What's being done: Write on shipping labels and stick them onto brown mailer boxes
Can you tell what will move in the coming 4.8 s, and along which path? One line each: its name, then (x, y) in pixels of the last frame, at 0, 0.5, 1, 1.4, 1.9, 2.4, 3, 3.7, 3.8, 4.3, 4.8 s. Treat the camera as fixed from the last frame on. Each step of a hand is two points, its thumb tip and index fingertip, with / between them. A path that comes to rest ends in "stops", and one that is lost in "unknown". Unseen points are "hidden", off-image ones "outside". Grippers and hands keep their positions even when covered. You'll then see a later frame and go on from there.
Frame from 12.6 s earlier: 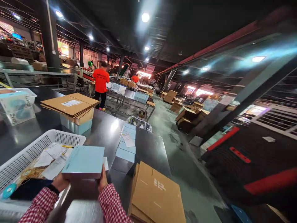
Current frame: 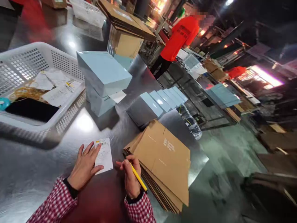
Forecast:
yellow pen: (137, 176) (111, 165) (104, 169) (104, 170) (103, 169) (104, 168) (106, 168) (106, 168) (107, 167) (107, 167) (114, 170)
white shipping label: (103, 155) (103, 151) (103, 151) (103, 150) (104, 150) (104, 150) (104, 150) (104, 150) (104, 150) (103, 150) (94, 159)
left hand: (100, 162)/(101, 145) (107, 166)/(100, 143) (103, 163)/(100, 143) (103, 163)/(100, 143) (104, 164)/(100, 143) (103, 163)/(100, 143) (104, 164)/(99, 143) (104, 164)/(100, 143) (104, 163)/(99, 143) (105, 163)/(99, 143) (96, 166)/(93, 147)
right hand: (127, 159)/(126, 159) (105, 162)/(104, 165) (101, 162)/(100, 166) (101, 163)/(100, 167) (102, 162)/(101, 167) (102, 162)/(100, 167) (103, 162)/(102, 166) (104, 162)/(103, 167) (104, 161)/(103, 166) (104, 160)/(103, 165) (112, 152)/(112, 148)

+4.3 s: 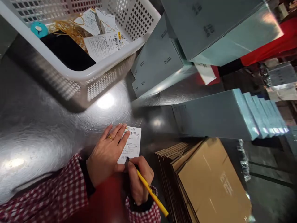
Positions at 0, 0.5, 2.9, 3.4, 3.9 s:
yellow pen: (148, 188) (156, 196) hidden hidden hidden
white shipping label: (131, 144) (121, 155) hidden hidden hidden
flat brown mailer box: (214, 181) (214, 181) (214, 181) (214, 181) (203, 202)
left hand: (127, 163)/(129, 133) (121, 166)/(125, 137) unknown
right hand: (131, 161)/(129, 167) (149, 157)/(144, 148) unknown

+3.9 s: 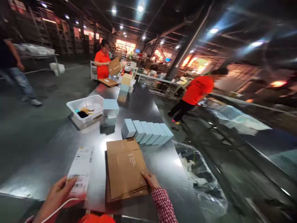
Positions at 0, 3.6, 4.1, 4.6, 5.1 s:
white shipping label: (82, 162) hidden (142, 157) (154, 131) (154, 131)
white shipping label: (77, 187) outside (99, 207) (105, 190) (108, 178)
flat brown mailer box: (125, 167) (118, 170) (138, 153) (158, 131) (158, 131)
flat brown mailer box: hidden hidden (119, 180) (124, 176) (125, 180)
left hand: (78, 177)/(79, 176) (98, 196)/(100, 183) unknown

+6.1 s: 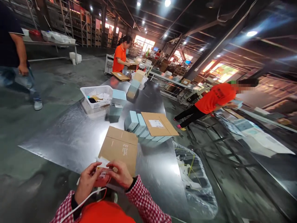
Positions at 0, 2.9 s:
white shipping label: (103, 166) (107, 147)
left hand: (103, 168)/(101, 165) (106, 155)/(107, 154)
right hand: (106, 174)/(105, 168) (119, 165)/(113, 144)

